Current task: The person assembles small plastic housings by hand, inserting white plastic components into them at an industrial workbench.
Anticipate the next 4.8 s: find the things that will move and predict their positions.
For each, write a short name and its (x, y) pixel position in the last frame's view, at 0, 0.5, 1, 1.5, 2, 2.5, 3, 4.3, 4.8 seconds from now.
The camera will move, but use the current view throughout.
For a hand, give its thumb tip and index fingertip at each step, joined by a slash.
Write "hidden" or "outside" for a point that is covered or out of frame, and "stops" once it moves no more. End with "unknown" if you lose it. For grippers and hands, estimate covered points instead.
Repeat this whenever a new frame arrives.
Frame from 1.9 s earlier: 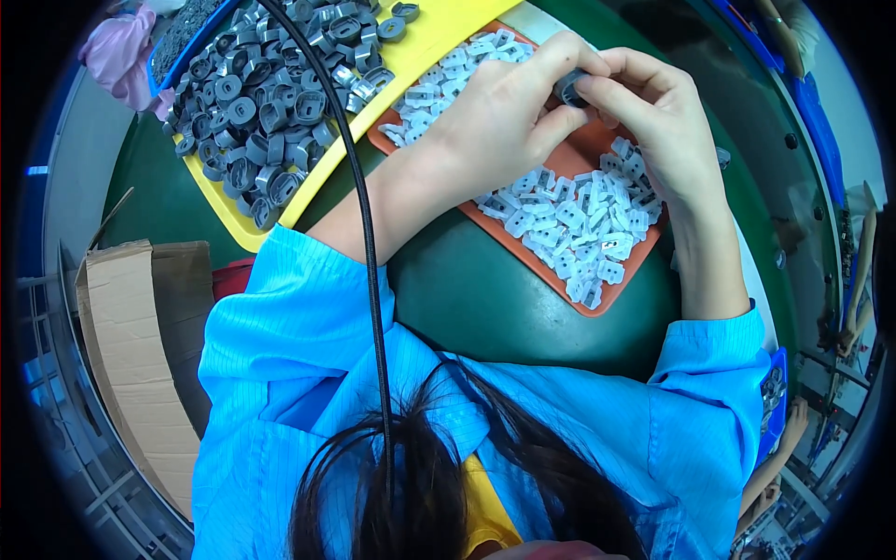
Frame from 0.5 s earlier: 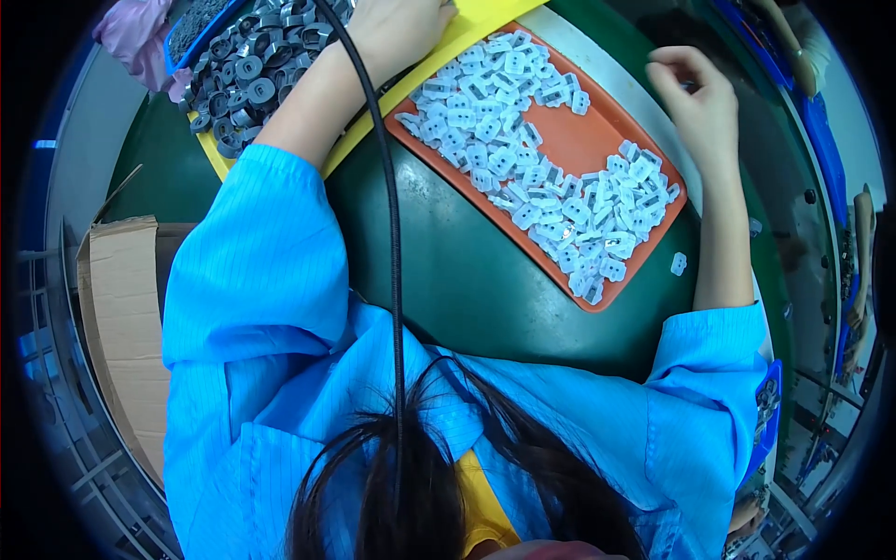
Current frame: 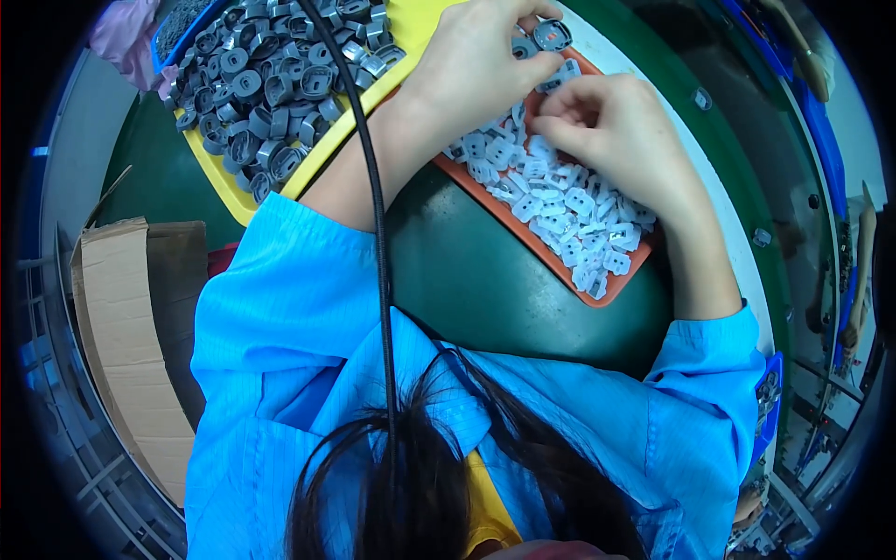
gray plastic housing: (552, 35) (578, 51) (591, 70) (604, 77) (623, 78) (685, 73) (762, 231) stops
gray plastic housing: (522, 49) (558, 69) (570, 84) (566, 68) (570, 50) (575, 30) (563, 46) (596, 105) (650, 67)
left hand: (571, 51)/(558, 10) (584, 75)/(579, 32) (592, 87)/(594, 47) (597, 103)/(610, 66) (576, 32)/(609, 51) (543, 4)/(578, 14) (578, 68)/(578, 12) (587, 116)/(617, 88) (558, 66)/(571, 28)
right hand: (548, 128)/(559, 125) (595, 69)/(607, 67) (596, 69)/(593, 54) (606, 86)/(606, 71) (614, 83)/(633, 70) (681, 72)/(683, 59) (571, 136)/(571, 115) (610, 106)/(602, 90) (658, 71)/(647, 56)

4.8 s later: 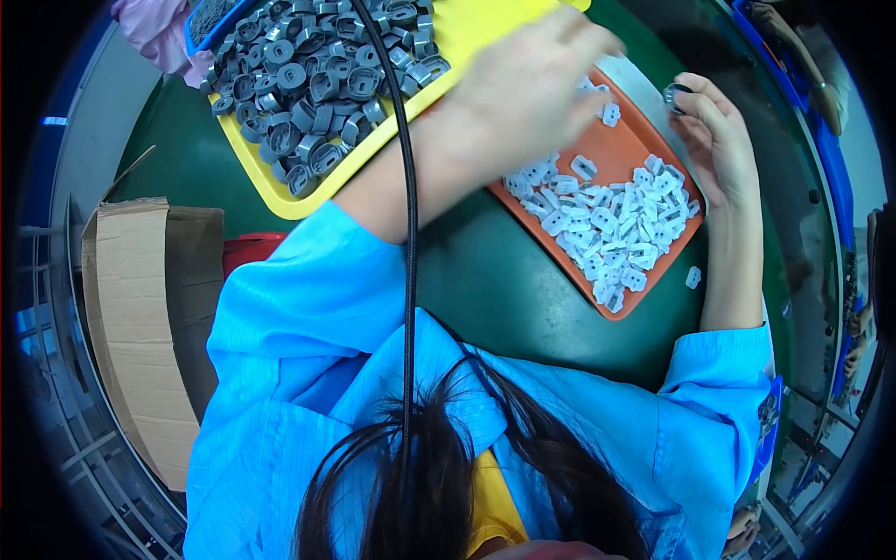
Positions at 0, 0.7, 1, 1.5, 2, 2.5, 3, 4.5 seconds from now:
gray plastic housing: (676, 98) (723, 148) stops
gray plastic housing: hidden hidden (561, 35) (620, 95) (633, 102) (647, 92) (702, 106) hidden
gray plastic housing: hidden hidden (536, 41) (593, 108) (595, 96) (608, 68) (586, 48) (630, 115)
white plastic insert: (584, 167) (584, 167) (605, 137) (629, 90) (633, 101) hidden hidden hidden
left hand: (593, 91)/(608, 57) (496, 31)/(471, 17) (577, 58)/(574, 24) (623, 114)/(629, 74) (627, 122)/(629, 64) (603, 60)/(622, 74) (582, 42)/(596, 32) (623, 127)/(659, 89)
right hand: (682, 100)/(673, 85) (604, 173)/(590, 157) (621, 144)/(613, 130) (627, 110)/(633, 109) (640, 105)/(638, 94) (643, 101)/(648, 80) (698, 101)/(704, 92) (638, 108)/(625, 95)

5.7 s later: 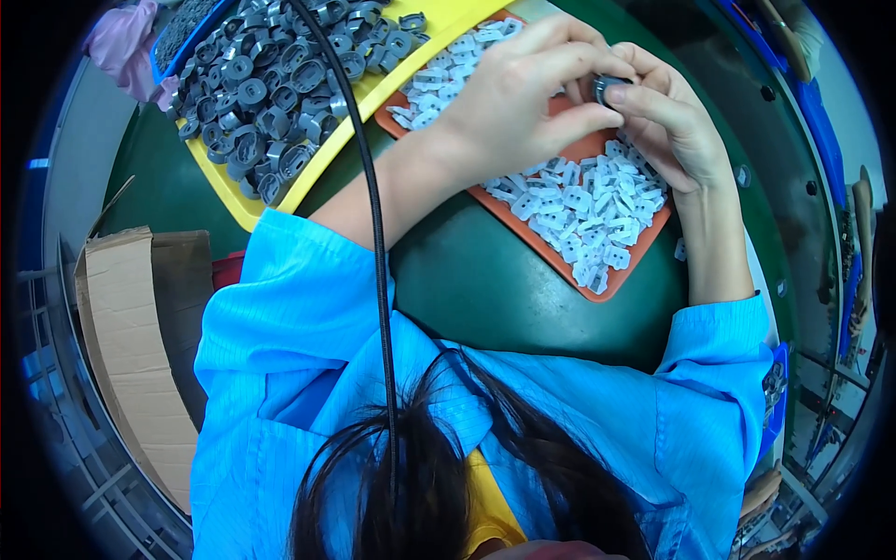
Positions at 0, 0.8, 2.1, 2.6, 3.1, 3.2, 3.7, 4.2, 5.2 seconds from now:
gray plastic housing: (610, 91) (754, 193) (754, 193) (754, 193) (754, 193) (754, 193) hidden hidden hidden
gray plastic housing: hidden outside (565, 63) (583, 88) (594, 82) (611, 85) (646, 77) hidden hidden
white plastic insert: hidden (562, 80) (571, 61) hidden hidden hidden hidden hidden hidden
left hand: (606, 116)/(623, 75) (448, 10)/(429, 9) (576, 90)/(569, 45) (587, 106)/(597, 61) (585, 114)/(620, 80) (599, 114)/(625, 76) (534, 93)/(571, 69) (384, 53)/(400, 16) (565, 81)/(558, 35)
right hand: (617, 88)/(598, 64) (575, 86)/(569, 64) (579, 70)/(588, 65) (595, 77)/(587, 69) (596, 93)/(588, 73) (601, 91)/(592, 66) (641, 75)/(633, 61) (618, 61)/(615, 50) (591, 58)/(589, 59)

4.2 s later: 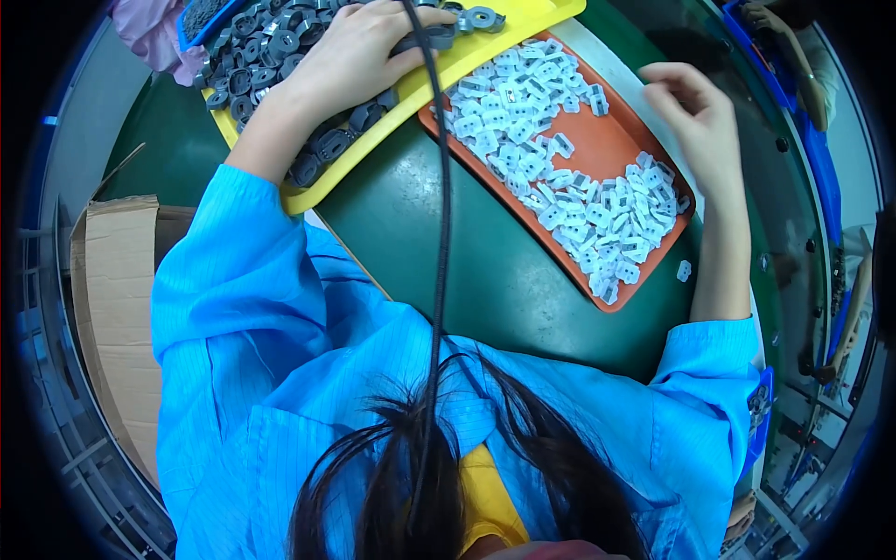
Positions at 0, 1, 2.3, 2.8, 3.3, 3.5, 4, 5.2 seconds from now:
gray plastic housing: hidden (603, 86) (609, 114) (623, 105) (663, 88) (686, 110) (701, 131) (701, 131)
gray plastic housing: hidden (577, 101) (587, 121) (590, 99) (595, 60) (574, 49) (561, 63) (601, 115)
left hand: (426, 54)/(446, 21) (597, 106)/(596, 63) (600, 130)/(610, 93) (619, 132)/(636, 90) (569, 49)/(583, 44) (556, 49)/(565, 30) (559, 85)/(568, 42) (592, 142)/(617, 108)
right hand: (644, 91)/(641, 80) (624, 89)/(621, 88) (618, 116)/(610, 106) (625, 113)/(621, 89) (665, 83)/(664, 67) (688, 102)/(696, 94) (549, 158)/(551, 141) (603, 125)/(598, 114)

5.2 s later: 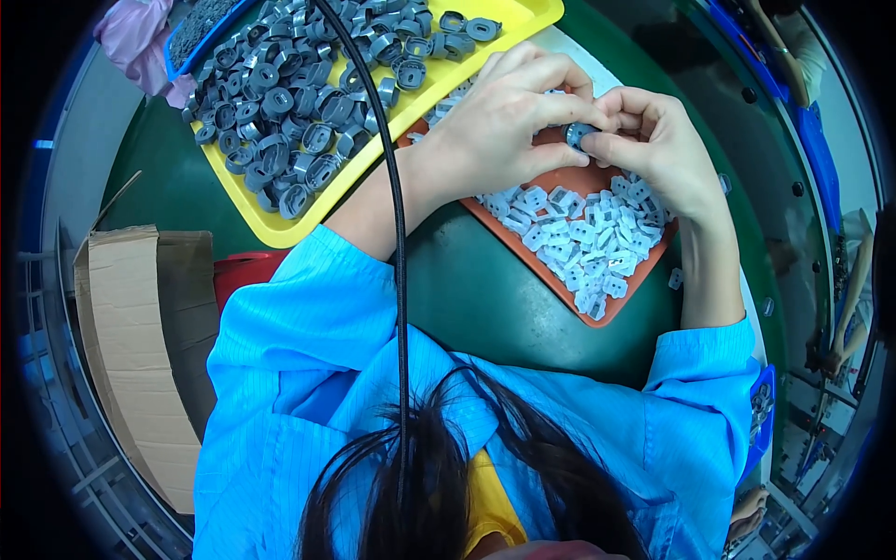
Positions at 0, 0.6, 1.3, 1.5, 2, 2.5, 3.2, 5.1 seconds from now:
gray plastic housing: (581, 136) (663, 104) (685, 107) stops
gray plastic housing: hidden hidden outside (502, 4) (520, 31) (555, 37) (539, 38) (587, 70)
gray plastic housing: hidden hidden (506, 5) (515, 48) (512, 67) (524, 83) (529, 81) (557, 71)
white plastic insert: hidden hidden hidden hidden (585, 137) (582, 123) (566, 72) hidden
left hand: (577, 158)/(600, 122) (530, 103)/(547, 69) (542, 20)/outside (562, 67)/(538, 29) (554, 91)/(551, 55) (564, 104)/(573, 65) (561, 94)/(563, 53) (553, 61)/(562, 68)
right hand: (587, 141)/(582, 129) (660, 104)/(665, 99) (521, 151)/(549, 164) (526, 184)/(559, 191) (591, 143)/(596, 136) (588, 147)/(596, 128) (572, 75)/(578, 73) (579, 102)/(590, 79)

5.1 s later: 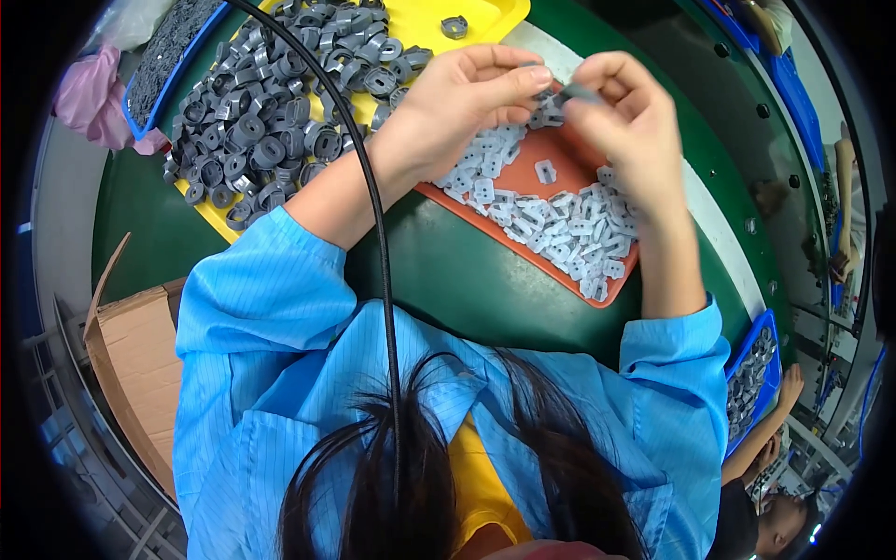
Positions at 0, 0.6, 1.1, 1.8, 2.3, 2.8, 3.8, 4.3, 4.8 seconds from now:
gray plastic housing: (578, 98) (740, 216) stops
gray plastic housing: (540, 81) (530, 91) (537, 97) (552, 117) (562, 124) (645, 91) (674, 119) (693, 140) (693, 140)
gray plastic housing: (454, 25) (454, 25) (454, 25) (454, 25) (454, 25) (480, 37) (538, 67) (551, 90) (562, 111)
white plastic insert: (545, 171) (548, 171) (536, 97) hidden hidden hidden hidden hidden hidden
white plastic insert: hidden hidden hidden hidden hidden hidden (576, 107) (558, 94) hidden
left hand: (537, 74)/(544, 76) (536, 119)/(552, 72) (541, 119)/(535, 85) (551, 136)/(561, 93) (545, 147)/(573, 114) (499, 23)/outside (547, 92)/(540, 56) (552, 118)/(558, 75) (561, 125)/(582, 88)
right hand: (564, 108)/(572, 83) (555, 183)/(555, 166) (546, 103)/(550, 97) (565, 100)/(560, 89) (564, 126)/(555, 97) (639, 89)/(641, 78) (587, 111)/(581, 111) (568, 102)/(571, 106) (576, 107)/(567, 96)

